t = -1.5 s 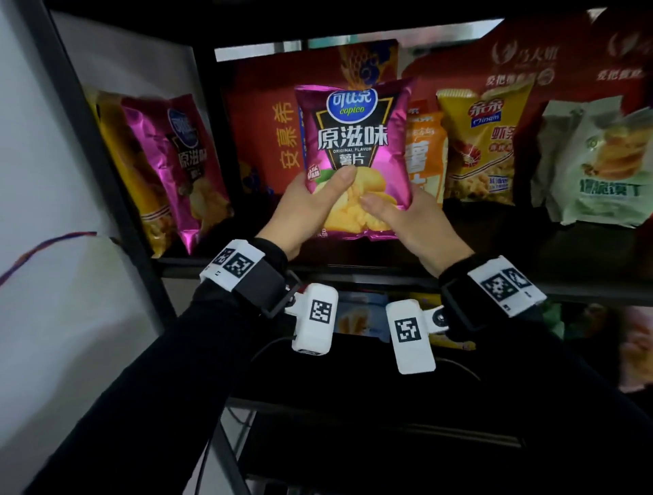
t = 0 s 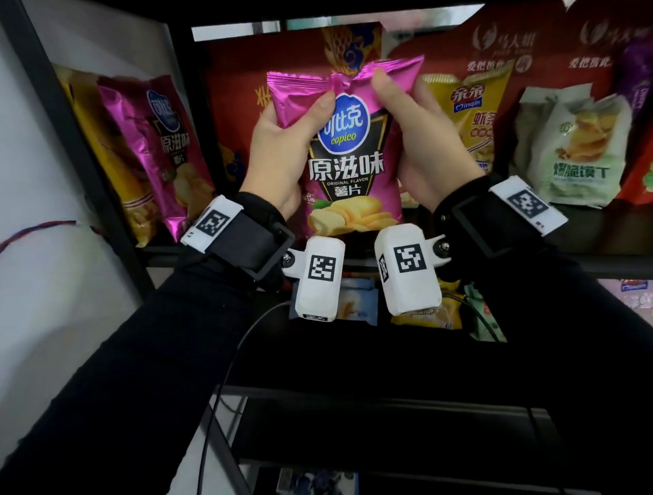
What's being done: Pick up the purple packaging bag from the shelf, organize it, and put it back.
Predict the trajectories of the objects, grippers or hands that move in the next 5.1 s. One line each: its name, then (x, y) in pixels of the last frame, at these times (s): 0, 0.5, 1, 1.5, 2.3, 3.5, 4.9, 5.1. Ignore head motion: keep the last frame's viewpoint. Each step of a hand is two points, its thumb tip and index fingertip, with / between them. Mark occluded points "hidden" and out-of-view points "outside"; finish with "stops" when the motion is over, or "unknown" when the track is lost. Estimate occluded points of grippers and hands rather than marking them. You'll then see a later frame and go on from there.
purple Copico chip bag: (345, 151) (307, 121) (333, 120) (340, 142) (352, 139) (333, 133) (283, 122) (278, 141)
left hand: (333, 108)/(327, 104) (234, 35)/(271, 42) (300, 166)/(319, 138) (351, 181)/(336, 152) (340, 77)/(328, 74) (327, 193)/(305, 145) (285, 136)/(265, 129) (285, 153)/(247, 139)
right hand: (366, 86)/(368, 79) (323, 171)/(337, 120) (357, 142)/(358, 96) (341, 140)/(360, 116) (370, 91)/(373, 69) (339, 157)/(354, 138) (411, 197)/(406, 198) (404, 205)/(404, 209)

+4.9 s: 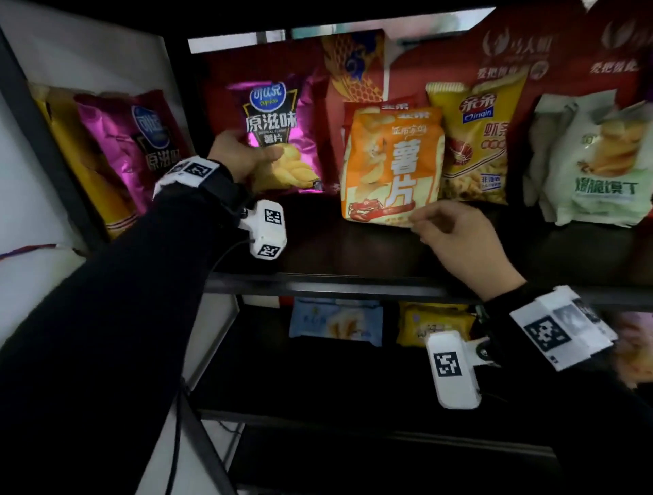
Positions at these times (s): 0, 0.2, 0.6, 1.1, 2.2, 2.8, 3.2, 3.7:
purple Copico chip bag: (279, 136) (273, 155) stops
purple Copico chip bag: (136, 148) (136, 148) (136, 148) (136, 148) (125, 139) outside outside (18, 231)
yellow shrimp stick bag: (82, 163) (82, 163) (82, 163) (82, 163) hidden (148, 165) (139, 162) (195, 157)
left hand: (282, 150)/(261, 142) (282, 168)/(244, 152) (291, 177)/(239, 151) (289, 177)/(230, 154) (145, 197)/(122, 187) (13, 318)/outside (23, 311)/outside (41, 297)/(16, 276)
right hand: (415, 217)/(409, 217) (408, 226)/(407, 229) (404, 233)/(418, 216) (397, 235)/(418, 200) (233, 212)/(234, 210) (151, 190)/(158, 186) (147, 205)/(153, 196) (180, 164)/(243, 157)

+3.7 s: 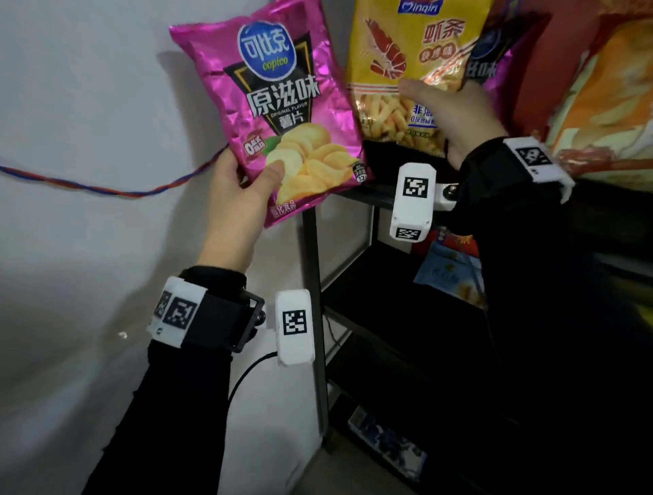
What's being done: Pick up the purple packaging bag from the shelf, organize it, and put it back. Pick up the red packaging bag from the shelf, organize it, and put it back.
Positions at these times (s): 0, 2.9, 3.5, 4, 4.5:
purple Copico chip bag: (278, 107) outside hidden hidden hidden
yellow shrimp stick bag: (410, 66) outside hidden hidden hidden
left hand: (278, 164)/(267, 144) outside (400, 440)/(404, 430) outside outside
right hand: (398, 71)/(448, 77) outside (465, 464)/(450, 460) outside unknown

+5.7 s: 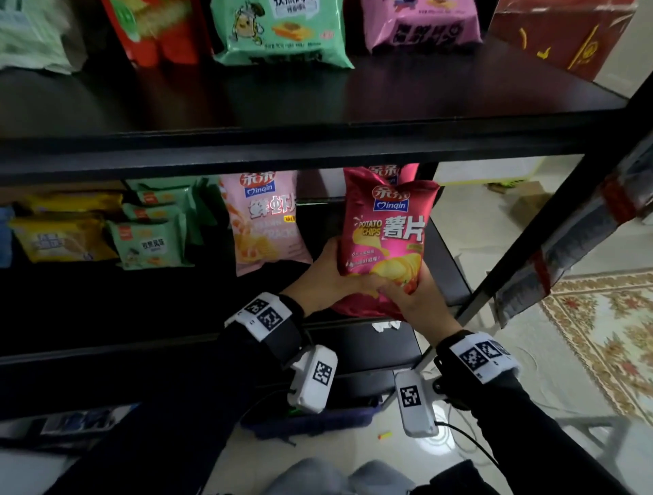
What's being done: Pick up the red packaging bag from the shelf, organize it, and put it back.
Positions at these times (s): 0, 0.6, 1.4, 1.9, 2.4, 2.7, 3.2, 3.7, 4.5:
red Qinqin potato chip bag: (384, 242) (393, 247) (385, 254) (388, 229) (378, 259) (375, 255) (373, 257) (371, 262) (389, 231)
left hand: (379, 282)/(362, 243) (397, 250)/(379, 224) (371, 211)/(363, 207) (319, 221)/(354, 234) (371, 269)/(358, 225) (373, 271)/(372, 245) (367, 244)/(357, 225) (356, 235)/(350, 221) (322, 216)/(358, 235)
right hand: (375, 283)/(386, 255) (401, 257)/(396, 231) (397, 212)/(391, 202) (396, 255)/(392, 215) (404, 239)/(396, 214) (383, 263)/(381, 236) (381, 277)/(377, 240) (381, 262)/(381, 228) (405, 265)/(428, 236)

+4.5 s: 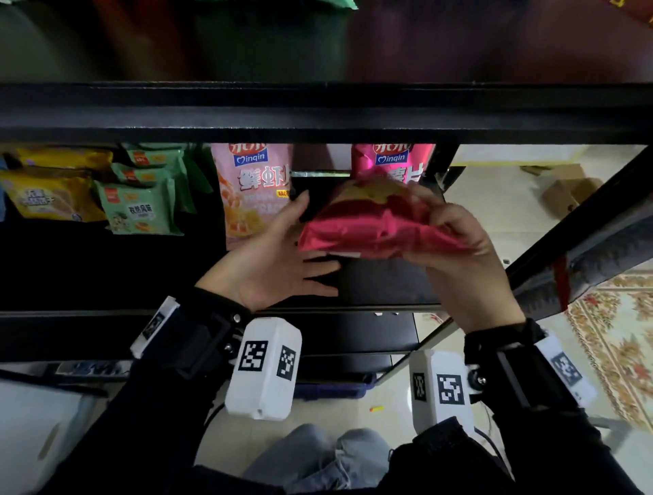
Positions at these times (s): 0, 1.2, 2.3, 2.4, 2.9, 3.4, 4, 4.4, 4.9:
red Qinqin potato chip bag: (383, 221) (314, 237) (141, 235) (138, 230) (140, 238) stops
red Qinqin potato chip bag: (391, 171) (391, 171) (391, 171) (391, 171) (388, 186) (385, 201) (378, 208) (379, 223) (378, 230)
left hand: (308, 196)/(352, 220) (321, 251)/(298, 229) (156, 235)/(76, 246) (174, 231)/(108, 229) (360, 237)/(335, 205) (379, 241)/(339, 214) (370, 229)/(354, 205) (376, 221)/(360, 205) (374, 219)/(361, 203)
right hand: (397, 262)/(426, 234) (326, 269)/(334, 235) (327, 275)/(319, 262) (329, 273)/(321, 261) (388, 220)/(425, 210) (383, 254)/(391, 238) (380, 235)/(384, 221) (381, 232)/(382, 212) (387, 222)/(380, 206)

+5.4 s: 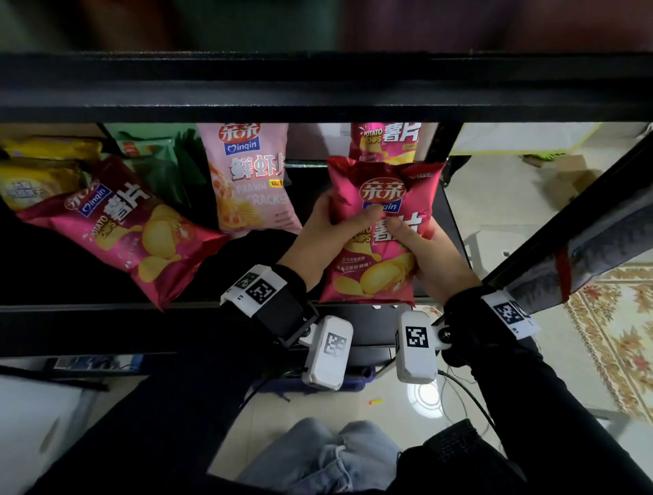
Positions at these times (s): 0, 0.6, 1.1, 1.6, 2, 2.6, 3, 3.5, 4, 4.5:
red Qinqin potato chip bag: (379, 230) (381, 228) (377, 215) (370, 208) (371, 206) (390, 205) (372, 199) (296, 248) (127, 190) (153, 172)
left hand: (382, 208)/(359, 191) (375, 194)/(365, 180) (357, 168)/(359, 163) (305, 135)/(346, 149) (314, 162)/(351, 210) (383, 216)/(381, 192) (363, 226)/(359, 186) (258, 248)/(273, 244) (136, 198)/(82, 196) (173, 167)/(78, 168)
right hand: (387, 217)/(381, 203) (391, 202)/(386, 186) (393, 190)/(394, 164) (376, 229)/(378, 190) (388, 245)/(381, 191) (390, 218)/(376, 195) (373, 223)/(375, 171) (325, 244)/(308, 220) (271, 236)/(256, 212) (312, 250)/(300, 242)

